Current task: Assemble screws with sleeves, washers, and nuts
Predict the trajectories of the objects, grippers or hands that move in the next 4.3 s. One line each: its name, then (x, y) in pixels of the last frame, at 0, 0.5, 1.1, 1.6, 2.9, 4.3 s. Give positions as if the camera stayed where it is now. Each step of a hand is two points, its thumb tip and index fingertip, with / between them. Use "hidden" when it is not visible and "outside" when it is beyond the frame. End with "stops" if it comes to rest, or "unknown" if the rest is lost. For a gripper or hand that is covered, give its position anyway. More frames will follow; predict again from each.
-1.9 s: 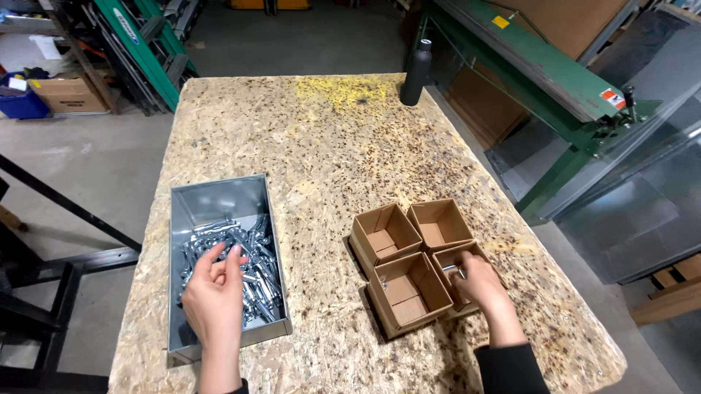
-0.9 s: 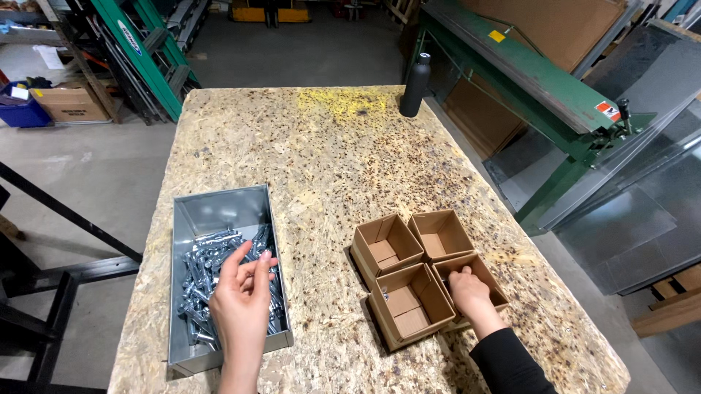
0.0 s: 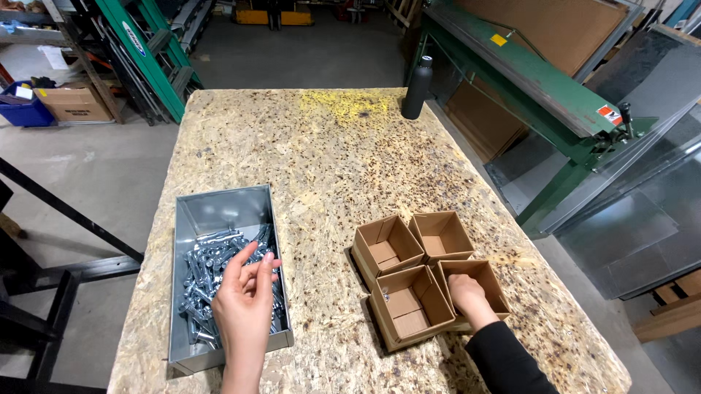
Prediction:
silver threaded screw: hidden hidden (359, 268) (318, 257) (346, 281) (320, 267)
silver metal sleeve: hidden hidden hidden hidden (371, 259) (325, 262)
left hand: (269, 260)/(259, 246) (308, 269)/(303, 251) (352, 289)/(361, 280) (305, 281)/(324, 282) (335, 293)/(346, 271) (304, 277)/(321, 271)
right hand: (462, 292)/(456, 290) (460, 312)/(436, 279) (405, 254)/(395, 242) (425, 260)/(418, 251) (384, 254)/(373, 250) (390, 257)/(382, 254)

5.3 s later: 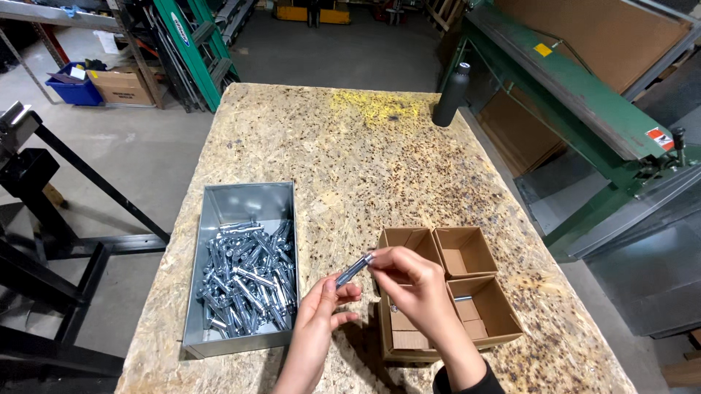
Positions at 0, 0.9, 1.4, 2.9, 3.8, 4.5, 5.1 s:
silver threaded screw: (349, 274) (347, 272) (349, 273) (361, 287) stops
silver metal sleeve: (353, 270) (351, 270) (352, 270) (366, 286) (369, 289) (363, 285) (370, 285)
small metal washer: (369, 258) (366, 260) (368, 260) (386, 284) (391, 288) (385, 283) (393, 281)
left hand: (330, 282)/(347, 272) (327, 278)/(345, 270) (327, 279)/(348, 276) (340, 288)/(358, 285) (341, 288)/(361, 290) (335, 287)/(353, 285) (339, 289)/(357, 285)
right hand: (373, 274)/(372, 271) (406, 320)/(392, 304) (414, 307)/(405, 303) (385, 266)/(419, 304) (410, 272)/(395, 322) (391, 288)/(387, 286) (394, 275)/(399, 299)

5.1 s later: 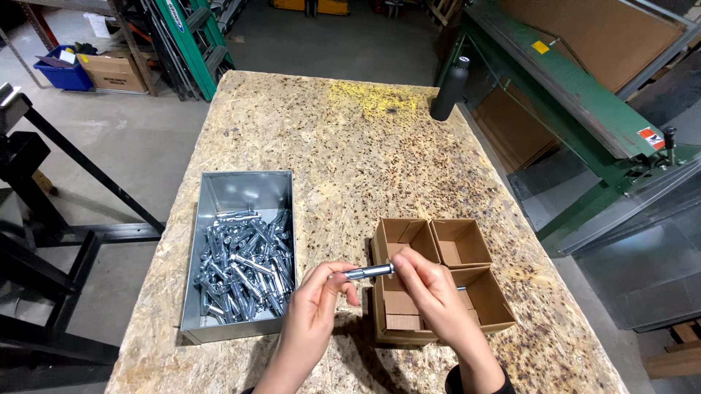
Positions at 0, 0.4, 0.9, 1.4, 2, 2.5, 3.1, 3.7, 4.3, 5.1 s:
silver threaded screw: (364, 273) (357, 269) (359, 268) (352, 265) (358, 268) (359, 274) (361, 282) (353, 282) (247, 198) hidden
silver metal sleeve: (369, 271) (364, 267) (364, 267) (358, 263) (366, 267) (367, 273) (367, 280) (356, 280) (249, 196) hidden
small metal washer: (391, 268) (384, 263) (385, 262) (378, 257) (386, 263) (389, 271) (384, 280) (375, 279) hidden hidden
small hex nut: (394, 268) (389, 262) (389, 261) (383, 256) (389, 263) (393, 271) (388, 280) (379, 279) (257, 190) hidden
left hand: (339, 275)/(356, 271) (336, 277)/(352, 263) (340, 276)/(355, 263) (331, 272)/(347, 261) (340, 277)/(354, 263) (346, 281)/(360, 267) (347, 292)/(356, 269) (337, 283)/(350, 276) (239, 205)/(245, 197) (302, 259)/(303, 248)
right hand: (392, 262)/(397, 285) (397, 270)/(386, 255) (395, 273)/(383, 252) (385, 263)/(378, 256) (392, 261)/(388, 275) (394, 253)/(399, 288) (381, 263)/(402, 295) (380, 280)/(376, 281) (415, 289)/(410, 294) (463, 314)/(463, 288)

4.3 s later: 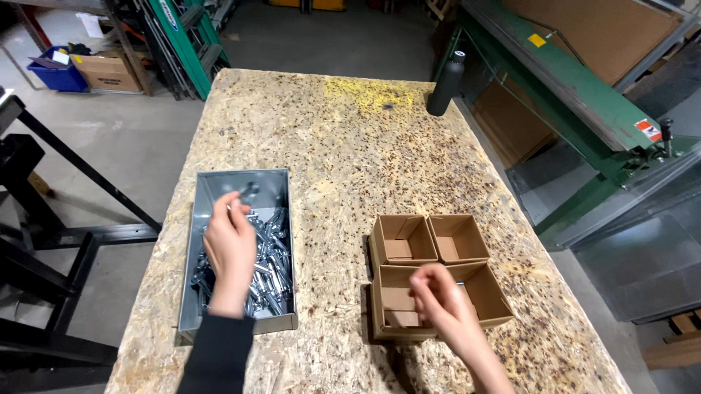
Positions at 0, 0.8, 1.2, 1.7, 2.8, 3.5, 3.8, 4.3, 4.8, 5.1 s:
silver threaded screw: hidden hidden hidden hidden hidden hidden hidden (399, 287) (350, 276) (350, 274)
left hand: (235, 203)/(242, 195) (299, 257)/(300, 246) (320, 288)/(328, 271) (337, 297)/(345, 283) (343, 303)/(352, 292) (343, 302)/(354, 290) (342, 302)/(352, 291) (379, 314)/(376, 281) (332, 294)/(334, 277) (330, 290)/(333, 275)
right hand: (413, 285)/(407, 290) (462, 309)/(461, 283) (459, 295)/(451, 300) (477, 305)/(464, 278) (468, 322)/(444, 302) (468, 307)/(456, 302) (461, 300)/(447, 282) (405, 287)/(399, 279) (443, 242)/(442, 231) (447, 258)/(432, 233)

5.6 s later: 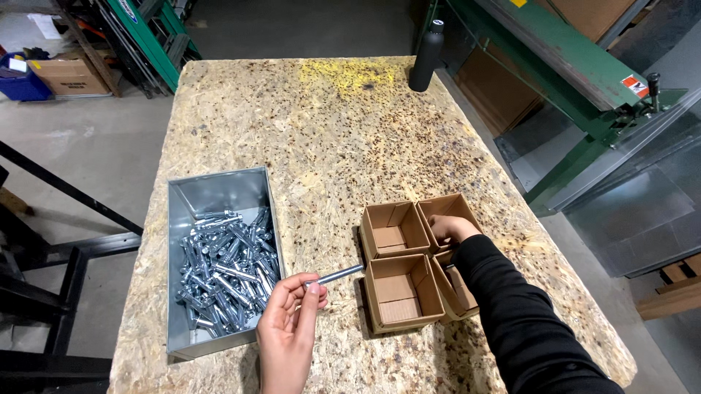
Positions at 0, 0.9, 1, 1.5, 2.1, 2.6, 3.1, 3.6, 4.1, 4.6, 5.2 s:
silver threaded screw: (335, 276) (347, 269) (353, 269) (353, 271) (331, 263) (333, 263) (333, 266) (335, 266) (333, 264) (348, 267) (337, 266)
silver metal sleeve: hidden (433, 221) (415, 233) (390, 247) (330, 264) (332, 264) (332, 267) (334, 267) (332, 265) (347, 268) (337, 266)
small metal washer: hidden hidden hidden hidden hidden hidden hidden hidden hidden (372, 247) (356, 249)
left hand: (315, 294)/(319, 279) (322, 293)/(332, 276) (329, 292)/(339, 277) (327, 295)/(337, 279) (313, 293)/(313, 268) (313, 292)/(314, 270) (312, 293)/(314, 271) (314, 292)/(316, 269) (312, 291)/(314, 268) (327, 292)/(329, 272) (314, 291)/(322, 270)
right hand: (433, 250)/(425, 236) (434, 225)/(436, 228) (420, 239)/(423, 233) (394, 256)/(402, 224) (390, 222)/(385, 215) (390, 245)/(388, 236) (391, 241)/(384, 235) (393, 243)/(390, 235) (395, 243)/(393, 234) (374, 257)/(372, 245) (393, 270)/(393, 266)

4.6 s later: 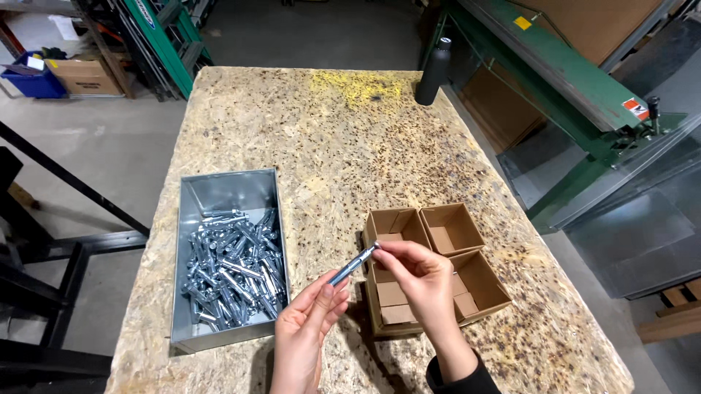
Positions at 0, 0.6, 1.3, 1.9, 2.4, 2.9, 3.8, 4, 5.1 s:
silver threaded screw: (352, 266) (340, 265) (343, 265) (343, 267) (354, 275) (352, 276) (355, 276) (350, 275) (285, 246)
silver metal sleeve: (350, 267) (340, 265) (343, 265) (343, 267) (354, 275) (351, 277) (355, 276) (349, 277) (285, 246)
small metal washer: (376, 246) (360, 249) (362, 250) (364, 253) (376, 265) (373, 266) (379, 266) (372, 266) (306, 233)
small hex nut: hidden hidden hidden (383, 286) (384, 263) (380, 264) (383, 264) (379, 264) (311, 231)
left hand: (331, 288)/(333, 270) (318, 287)/(326, 268) (321, 287)/(329, 270) (319, 288)/(326, 269) (331, 292)/(338, 274) (330, 295)/(335, 275) (333, 293)/(339, 273) (325, 291)/(332, 273) (278, 279)/(279, 256)
right hand: (378, 256)/(376, 245) (394, 273)/(394, 269) (387, 310)/(371, 278) (389, 296)/(382, 284) (386, 270)/(376, 255) (397, 257)/(387, 275) (384, 269)/(378, 272) (391, 259)/(378, 280) (377, 272)/(369, 261)

